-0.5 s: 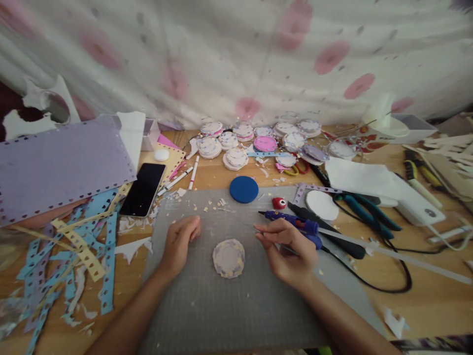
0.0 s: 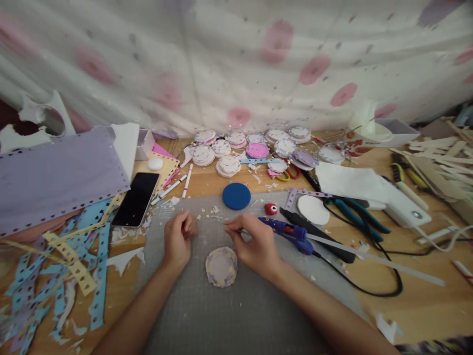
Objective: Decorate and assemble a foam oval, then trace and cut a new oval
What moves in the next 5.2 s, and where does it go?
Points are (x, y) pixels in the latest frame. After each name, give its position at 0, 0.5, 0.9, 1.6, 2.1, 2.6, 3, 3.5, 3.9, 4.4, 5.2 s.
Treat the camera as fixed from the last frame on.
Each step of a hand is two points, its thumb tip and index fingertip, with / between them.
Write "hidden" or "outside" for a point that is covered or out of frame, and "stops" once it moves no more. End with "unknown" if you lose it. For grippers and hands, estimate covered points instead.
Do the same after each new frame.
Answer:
teal tweezers: (240, 229) (240, 231) (244, 250) (253, 246) (253, 246) (214, 240) (201, 257) (198, 259) (203, 261) (206, 267) (207, 270)
blue hot glue gun: (291, 233) (291, 233) (291, 233) (291, 233) (291, 233) (291, 233) (291, 233) (285, 230) (282, 220) (269, 227) (266, 231)
tiny yellow foam heart: hidden hidden (219, 234) (218, 235) (219, 236) (206, 226) (198, 218) (205, 218) (212, 222) (219, 229) (220, 232)
left hand: (190, 211)/(185, 231) (187, 217)/(188, 236) (216, 236)/(223, 236) (216, 237)/(219, 240) (216, 237)/(220, 240) (210, 234)/(213, 253) (203, 228)/(204, 247) (206, 228)/(203, 250) (211, 233)/(206, 255) (218, 240)/(211, 263) (218, 243)/(210, 266)
right hand: (231, 229)/(230, 235) (235, 233)/(232, 241) (246, 250)/(245, 259) (246, 246)/(255, 251) (247, 246)/(254, 253) (217, 262)/(213, 266) (259, 286)/(244, 293) (290, 247)/(296, 232) (275, 229)/(283, 222) (266, 232)/(270, 235) (264, 234)/(266, 234)

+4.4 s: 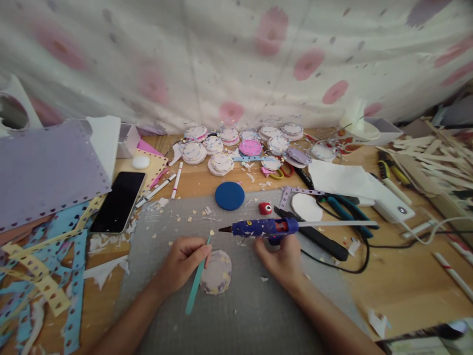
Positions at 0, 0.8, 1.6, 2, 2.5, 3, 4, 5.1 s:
teal tweezers: (198, 276) (199, 279) (198, 279) (196, 276) (200, 277) (234, 268) (261, 265) (257, 265)
blue hot glue gun: (265, 229) (261, 233) (263, 234) (278, 227) (281, 231) stops
tiny yellow foam heart: (211, 233) (213, 236) (213, 236) (209, 232) (197, 228) (206, 238) (224, 258) (220, 258)
left hand: (210, 245)/(204, 270) (211, 248)/(202, 274) (210, 249)/(202, 273) (207, 244)/(201, 269) (205, 241)/(204, 264) (230, 249)/(223, 281) (213, 257)/(214, 261) (213, 257)/(213, 261)
right hand: (261, 234)/(266, 237) (260, 236)/(261, 236) (261, 236)/(263, 232) (276, 235)/(283, 228) (299, 274)/(309, 274) (237, 275)/(240, 297) (255, 259)/(264, 266) (253, 260)/(263, 267)

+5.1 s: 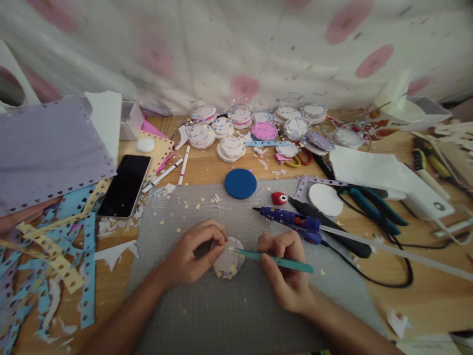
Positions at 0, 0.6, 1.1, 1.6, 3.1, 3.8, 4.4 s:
teal tweezers: (273, 260) (275, 258) (274, 257) (281, 262) (253, 208) (247, 213) (256, 239)
left hand: (222, 247)/(223, 251) (222, 248)/(223, 252) (222, 247)/(223, 253) (220, 247)/(223, 251) (213, 243)/(216, 260) (196, 219)/(202, 228) (211, 234)/(214, 238)
right hand: (268, 254)/(279, 262) (270, 251)/(281, 259) (270, 251)/(280, 258) (278, 254)/(289, 263) (239, 206)/(244, 207) (238, 211)/(239, 218) (251, 239)/(260, 243)

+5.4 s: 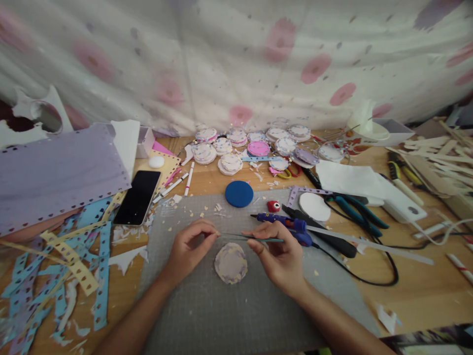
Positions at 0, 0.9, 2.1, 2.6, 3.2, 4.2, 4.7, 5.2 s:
teal tweezers: (254, 238) (260, 244) (259, 245) (280, 244) (273, 239) (250, 227) (250, 228) (267, 241)
left hand: (216, 234)/(218, 238) (216, 234)/(219, 238) (219, 238)/(222, 242) (213, 237)/(218, 241) (228, 237)/(235, 222) (235, 280)/(229, 238) (220, 270)/(220, 240) (230, 239)/(234, 245)
right hand: (252, 239)/(258, 242) (255, 244)/(261, 248) (255, 245)/(262, 250) (273, 242)/(284, 246) (267, 241)/(278, 243) (249, 227)/(248, 234) (250, 229)/(248, 235) (265, 241)/(273, 246)

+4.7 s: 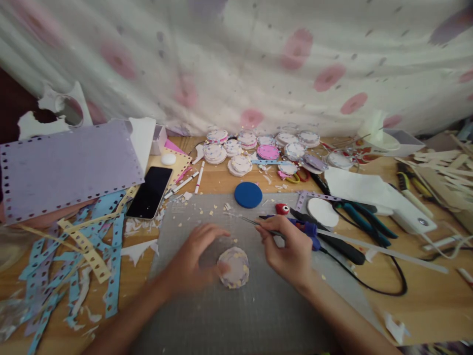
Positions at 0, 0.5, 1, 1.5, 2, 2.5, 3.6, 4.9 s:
teal tweezers: (262, 227) (280, 239) (283, 238) (279, 238) (213, 242) (219, 254) (225, 257) (216, 250)
blue hot glue gun: (302, 228) (302, 228) (302, 228) (302, 228) (302, 228) (292, 220) (288, 228) (296, 217)
tiny lilac foam heart: hidden (245, 231) (246, 232) (255, 221) (215, 206) (235, 219) (241, 227) (228, 210)
left hand: (233, 266)/(232, 237) (243, 236)/(246, 243) (241, 237)/(249, 241) (237, 231)/(246, 238) (220, 219)/(218, 235) (231, 232)/(223, 250) (237, 240)/(223, 256) (225, 226)/(222, 247)
right hand: (262, 228)/(261, 233) (278, 240)/(287, 245) (280, 238)/(288, 242) (281, 244)/(282, 249) (284, 273)/(273, 276) (290, 239)/(299, 225) (282, 237)/(285, 236) (292, 229)/(301, 217)

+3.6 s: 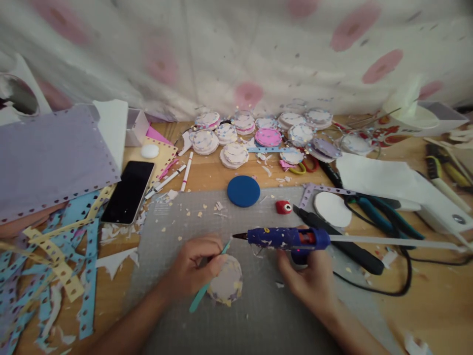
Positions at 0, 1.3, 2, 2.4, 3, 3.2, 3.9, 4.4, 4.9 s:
decorated foam oval: (225, 279) (225, 279) (225, 279) (222, 275) (232, 262) (233, 264) (233, 262) (234, 258) (229, 254)
teal tweezers: (209, 279) (198, 271) (247, 307) (284, 269) (288, 274) (285, 273) (281, 270) (281, 275) (279, 289)
blue hot glue gun: (288, 240) (299, 220) stops
tiny lilac foam heart: (231, 238) (213, 218) (236, 230) (252, 237) (241, 257) (240, 253) (238, 254) (240, 252) (240, 248)
left hand: (225, 255)/(206, 276) (210, 239)/(205, 265) (246, 263)/(236, 301) (231, 307)/(221, 273) (234, 286)/(234, 255) (234, 286)/(235, 259) (231, 281)/(233, 258) (233, 278)/(237, 255) (229, 272)/(234, 251)
right hand: (281, 247)/(285, 245) (294, 234)/(306, 219) (245, 292)/(242, 301) (276, 259)/(291, 273) (283, 263)/(299, 273) (281, 262)/(295, 271) (274, 259)/(290, 271) (270, 266)/(288, 276) (267, 282)/(296, 304)

